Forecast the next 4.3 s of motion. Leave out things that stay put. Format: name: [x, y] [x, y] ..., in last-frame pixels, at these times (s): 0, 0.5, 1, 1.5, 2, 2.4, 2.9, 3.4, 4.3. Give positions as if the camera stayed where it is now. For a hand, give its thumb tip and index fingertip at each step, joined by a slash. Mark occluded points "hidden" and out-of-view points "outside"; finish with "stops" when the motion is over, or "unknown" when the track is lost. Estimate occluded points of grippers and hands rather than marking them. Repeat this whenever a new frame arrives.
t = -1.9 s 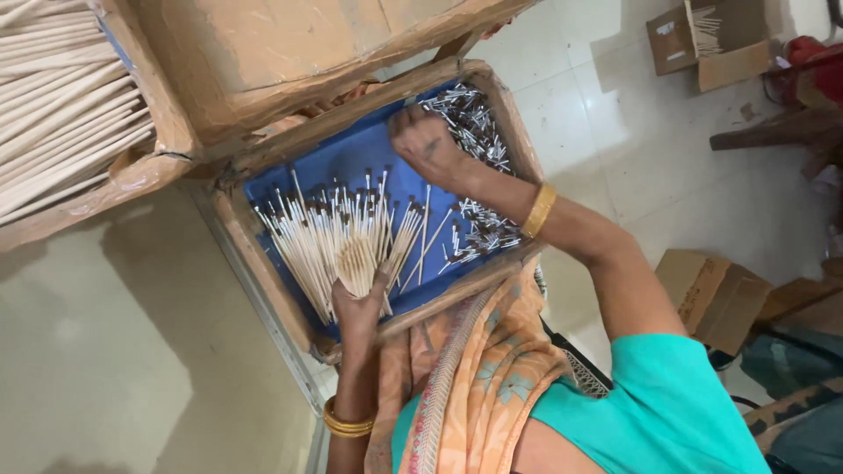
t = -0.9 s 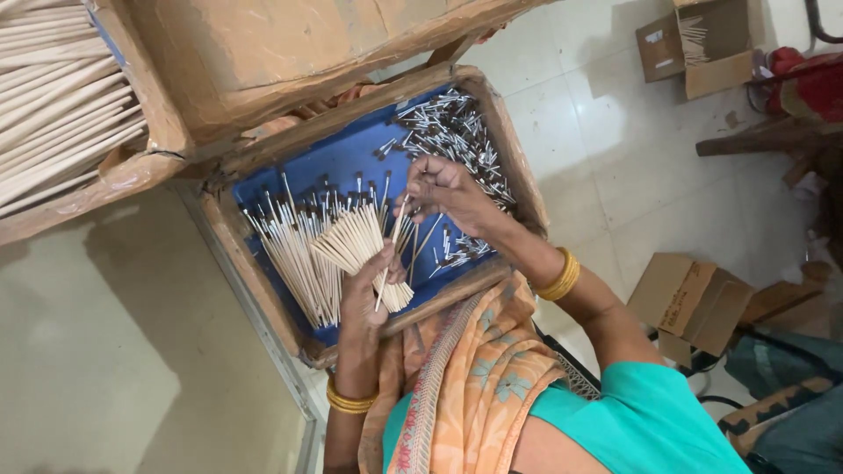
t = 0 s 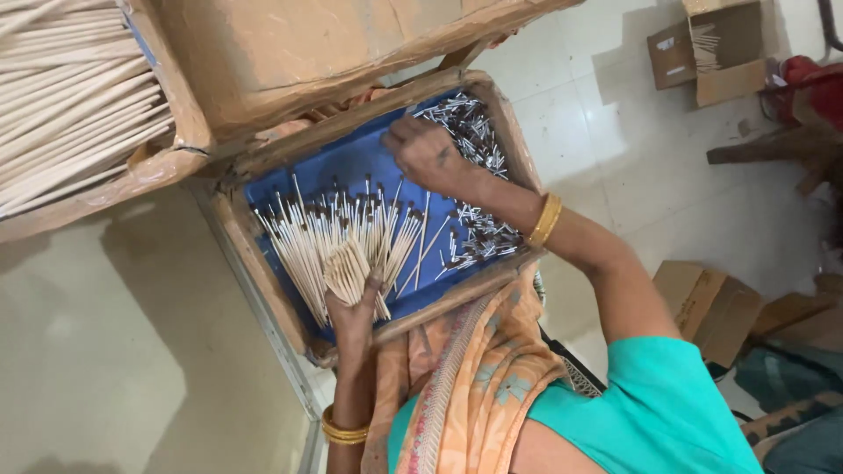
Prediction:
bundle of wooden brush handles: [350, 273] [363, 259] [372, 258] [349, 271] [358, 270] [379, 268] [352, 265] [362, 265] [349, 272]
left hand: [378, 275]/[367, 267] [392, 256]/[387, 249] [406, 260]/[398, 250] [379, 271]/[367, 260] [386, 268]/[386, 256] [388, 274]/[378, 260] [380, 262]/[365, 249] [384, 263]/[389, 256] [379, 272]/[370, 264]
right hand: [402, 157]/[391, 145] [407, 175]/[405, 171] [417, 207]/[419, 208] [399, 177]/[393, 167] [408, 205]/[408, 208] [429, 179]/[438, 177] [405, 168]/[404, 163] [412, 196]/[409, 194] [419, 149]/[410, 134]

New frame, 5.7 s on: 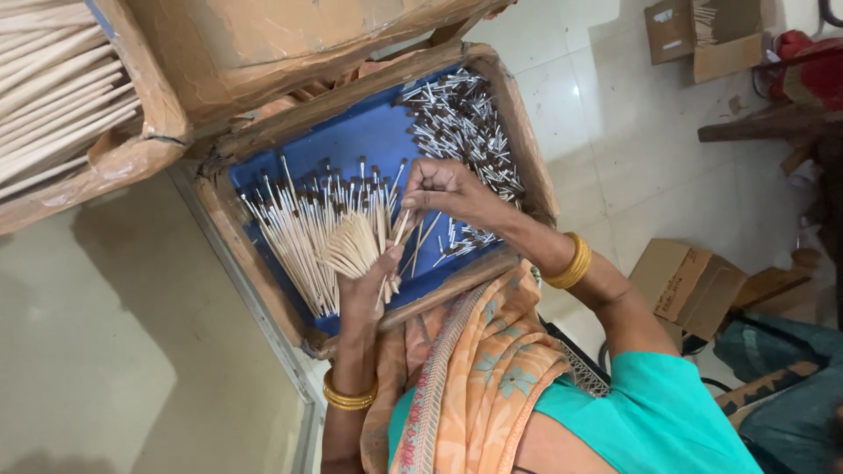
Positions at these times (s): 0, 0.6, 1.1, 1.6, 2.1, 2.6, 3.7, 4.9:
bundle of wooden brush handles: [358, 250] [344, 255] [353, 250] [360, 248] [351, 263] [350, 246] [344, 259] [359, 258]
left hand: [395, 254]/[388, 243] [376, 256]/[362, 246] [381, 247]/[378, 236] [392, 249]/[389, 237] [373, 265]/[363, 254] [378, 246]/[369, 233] [373, 261]/[363, 256] [383, 260]/[387, 251]
right hand: [410, 198]/[413, 200] [422, 123]/[414, 109] [408, 166]/[402, 168] [414, 187]/[414, 193] [401, 152]/[389, 133] [405, 141]/[401, 128] [397, 154]/[390, 135] [404, 196]/[401, 193]

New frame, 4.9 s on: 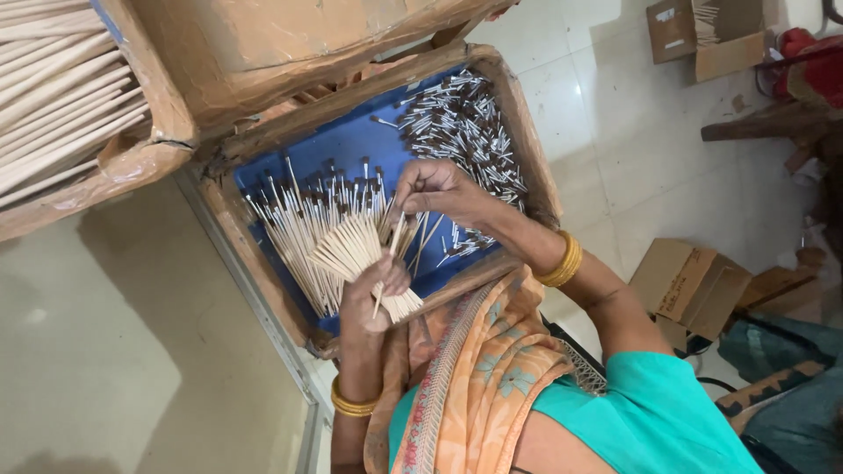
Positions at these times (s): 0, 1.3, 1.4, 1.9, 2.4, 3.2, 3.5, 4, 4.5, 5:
bundle of wooden brush handles: [362, 261] [350, 257] [352, 256] [357, 266] [348, 254] [356, 258] [378, 266] [344, 258] [361, 254] [362, 255]
left hand: [386, 262]/[390, 254] [377, 256]/[378, 243] [380, 256]/[380, 243] [380, 267]/[370, 256] [379, 254]/[371, 245] [385, 255]/[383, 246] [385, 266]/[378, 249] [372, 258]/[362, 249] [388, 251]/[390, 240] [397, 258]/[389, 243]
right hand: [406, 199]/[404, 196] [402, 178]/[401, 182] [402, 185]/[403, 187] [403, 157]/[397, 153] [414, 124]/[419, 115] [407, 183]/[407, 189] [416, 183]/[409, 189] [415, 144]/[411, 136] [417, 179]/[416, 179] [410, 193]/[413, 193]

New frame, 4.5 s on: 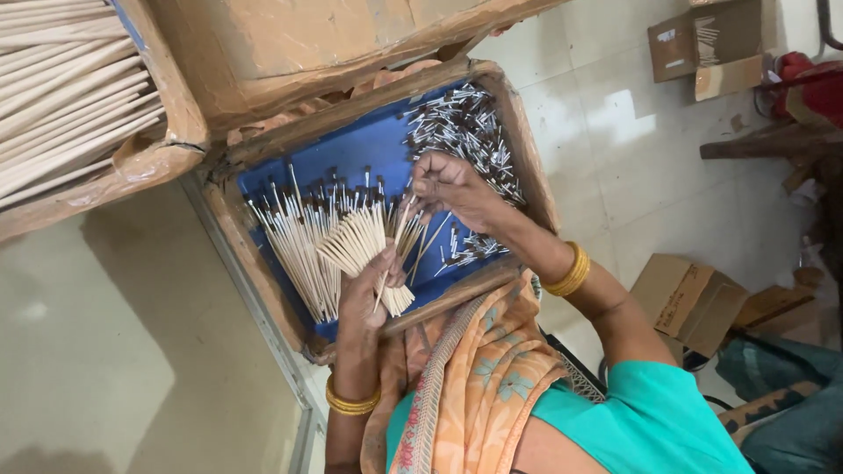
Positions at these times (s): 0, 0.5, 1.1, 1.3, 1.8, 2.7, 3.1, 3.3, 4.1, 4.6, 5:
bundle of wooden brush handles: [362, 255] [363, 257] [361, 269] [349, 264] [363, 259] [343, 264] [356, 259] [360, 256] [347, 264] [355, 253] [359, 264]
left hand: [389, 254]/[391, 244] [397, 261]/[390, 246] [380, 271]/[368, 261] [373, 266]/[365, 257] [391, 257]/[391, 244] [370, 263]/[363, 257] [382, 257]/[384, 246] [395, 255]/[391, 244] [374, 263]/[352, 250] [393, 256]/[387, 245] [388, 262]/[387, 251]
right hand: [420, 183]/[419, 184] [412, 197]/[415, 197] [420, 146]/[409, 133] [422, 136]/[408, 124] [415, 187]/[414, 189] [414, 139]/[408, 125] [409, 187]/[408, 191] [409, 196]/[410, 199] [409, 140]/[407, 130] [406, 198]/[408, 201] [407, 207]/[408, 206]

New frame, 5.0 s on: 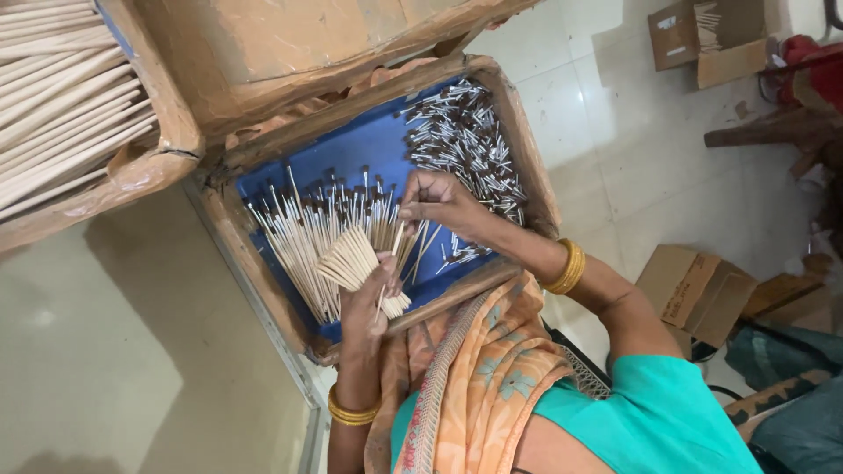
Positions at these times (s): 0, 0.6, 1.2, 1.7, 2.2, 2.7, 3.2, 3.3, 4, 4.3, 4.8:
bundle of wooden brush handles: [360, 267] [343, 279] [360, 262] [365, 261] [343, 268] [357, 256] [367, 257] [375, 260] [350, 260] stops
left hand: [389, 265]/[387, 253] [368, 280]/[363, 271] [388, 260]/[386, 250] [396, 261]/[390, 254] [364, 262]/[352, 254] [383, 251]/[378, 239] [398, 255]/[393, 244] [402, 258]/[393, 245] [376, 260]/[368, 256] stops
right hand: [405, 210]/[406, 208] [420, 132]/[411, 119] [415, 184]/[413, 190] [414, 200]/[414, 204] [415, 134]/[412, 118] [414, 167]/[413, 164] [415, 189]/[419, 190] [413, 195]/[417, 196] [419, 126]/[414, 119] [423, 122]/[415, 111] [413, 141]/[397, 133]

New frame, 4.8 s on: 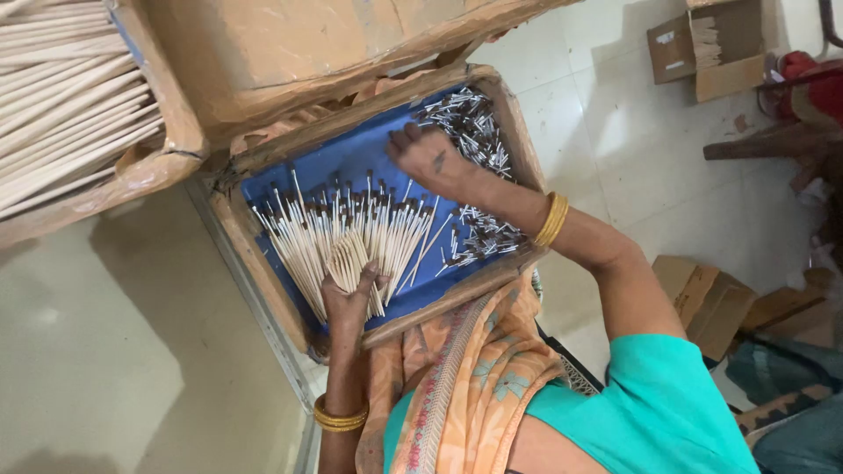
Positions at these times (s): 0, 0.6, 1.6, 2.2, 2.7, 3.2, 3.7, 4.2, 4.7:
bundle of wooden brush handles: [348, 262] [366, 266] [336, 278] [366, 269] [346, 281] [356, 265] [395, 276] [340, 278] [357, 274]
left hand: [372, 265]/[368, 260] [391, 260]/[394, 252] [363, 272]/[357, 266] [393, 272]/[380, 261] [371, 279]/[368, 275] [380, 263]/[381, 249] [395, 273]/[386, 260] [366, 277]/[361, 272] [381, 270]/[381, 258]
right hand: [415, 151]/[399, 142] [423, 192]/[418, 192] [382, 178]/[382, 168] [400, 214]/[402, 219] [413, 149]/[401, 129] [401, 181]/[401, 183] [400, 214]/[405, 214] [380, 190]/[364, 181] [402, 203]/[402, 206]

